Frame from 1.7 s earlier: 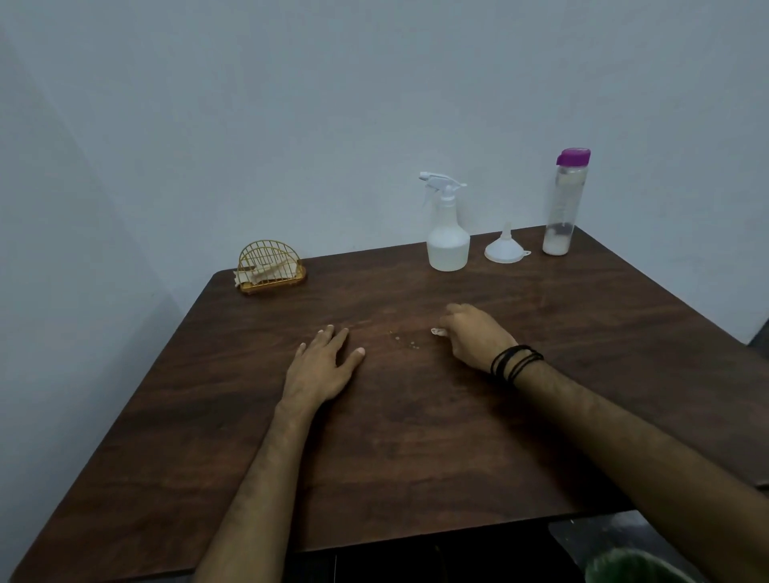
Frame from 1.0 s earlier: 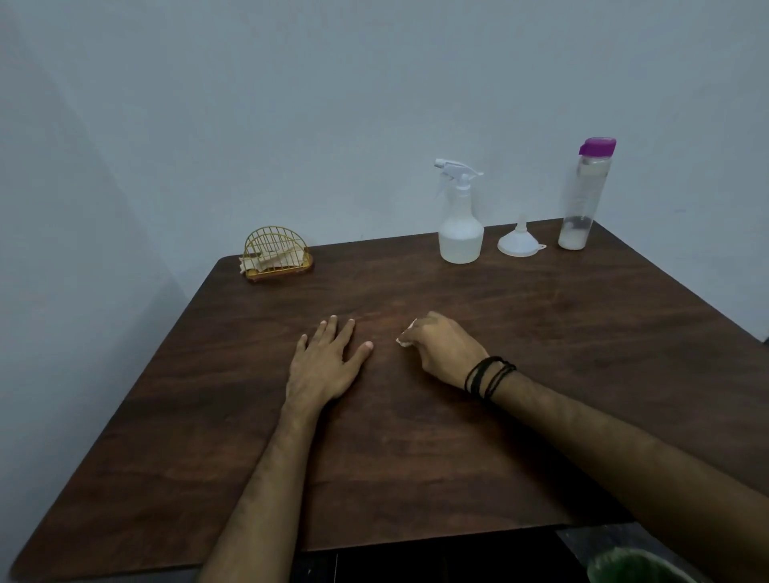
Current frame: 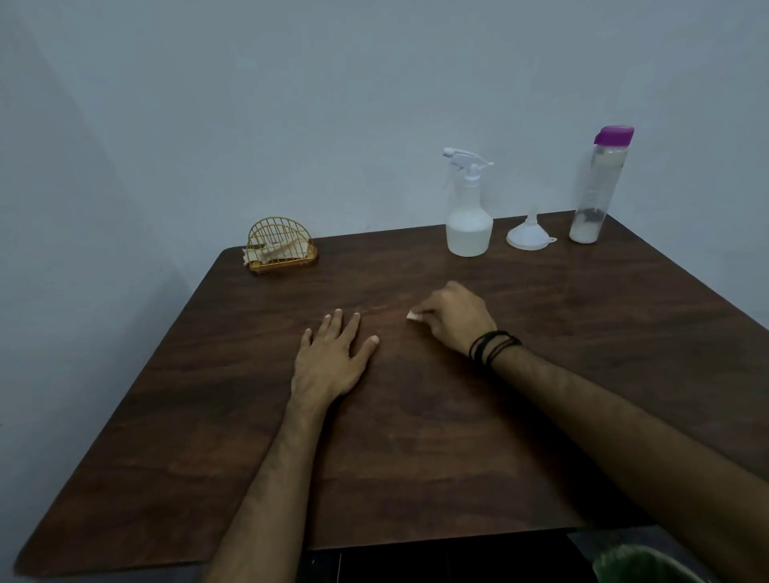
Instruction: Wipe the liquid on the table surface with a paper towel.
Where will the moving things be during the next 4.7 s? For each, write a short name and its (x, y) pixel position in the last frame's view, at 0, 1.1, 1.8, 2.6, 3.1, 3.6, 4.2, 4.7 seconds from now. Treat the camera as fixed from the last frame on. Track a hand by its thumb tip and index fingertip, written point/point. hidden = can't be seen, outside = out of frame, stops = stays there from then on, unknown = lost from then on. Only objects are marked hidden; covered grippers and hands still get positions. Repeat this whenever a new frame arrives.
crumpled white paper towel: (415, 316) (369, 315) (395, 320) (367, 308) (371, 306) (374, 340) (414, 344) (440, 367)
left hand: (373, 337)/(356, 311) (348, 335)/(334, 311) (348, 335)/(334, 311) (349, 337)/(335, 312) (349, 335)/(334, 311) (348, 335)/(335, 312) (350, 336)/(334, 314) (374, 336)/(335, 319)
right hand: (420, 310)/(411, 304) (375, 309)/(364, 301) (398, 322)/(386, 312) (368, 305)/(366, 304) (373, 304)/(371, 304) (379, 334)/(373, 333) (420, 342)/(413, 340) (446, 363)/(440, 363)

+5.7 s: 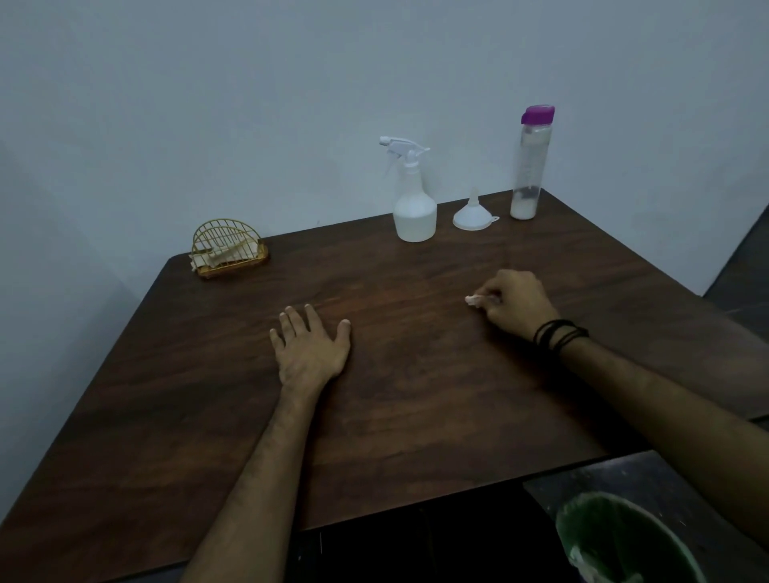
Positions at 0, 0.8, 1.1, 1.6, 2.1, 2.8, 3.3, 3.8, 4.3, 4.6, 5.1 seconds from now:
crumpled white paper towel: (473, 301) (392, 354) (432, 287) (427, 273) (427, 310) (374, 284) (365, 267) (333, 272) (388, 262) (369, 315) (396, 306)
left hand: (344, 320)/(304, 305) (342, 318)/(305, 303) (342, 318)/(306, 303) (336, 319)/(307, 298) (334, 318)/(305, 299) (330, 315)/(304, 295) (345, 314)/(289, 298) stops
right hand: (475, 297)/(475, 296) (389, 353)/(390, 354) (430, 285)/(433, 286) (424, 272)/(427, 273) (425, 307)/(429, 310) (377, 280)/(378, 282) (368, 264)/(366, 267) (337, 269)/(333, 272) (391, 262)/(388, 264) (372, 311)/(368, 312) (395, 302)/(396, 303)

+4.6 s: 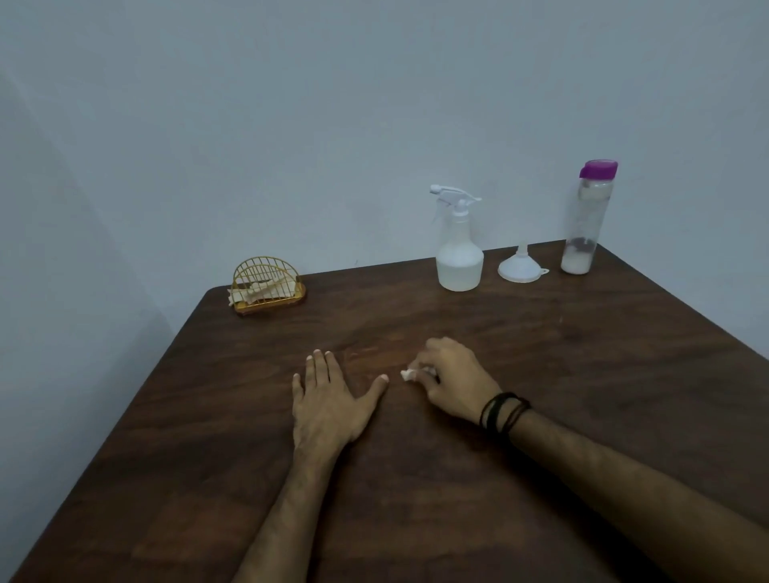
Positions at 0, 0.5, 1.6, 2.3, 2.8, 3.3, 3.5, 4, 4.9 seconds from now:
crumpled white paper towel: (410, 374) (440, 366) (426, 348) (398, 304) (390, 291) (389, 323) (367, 353) (344, 351) (459, 364)
left hand: (382, 375)/(324, 350) (381, 373)/(324, 350) (380, 370)/(326, 347) (377, 369)/(325, 345) (378, 369)/(324, 344) (377, 366)/(325, 343) (376, 367)/(327, 344) (376, 367)/(325, 344) (394, 385)/(338, 361)
right hand: (414, 370)/(409, 370) (439, 362)/(439, 362) (427, 344)/(425, 344) (393, 298)/(396, 299) (387, 286)/(390, 288) (393, 320)/(390, 322) (369, 346)/(367, 349) (343, 345)/(342, 350) (462, 371)/(457, 364)

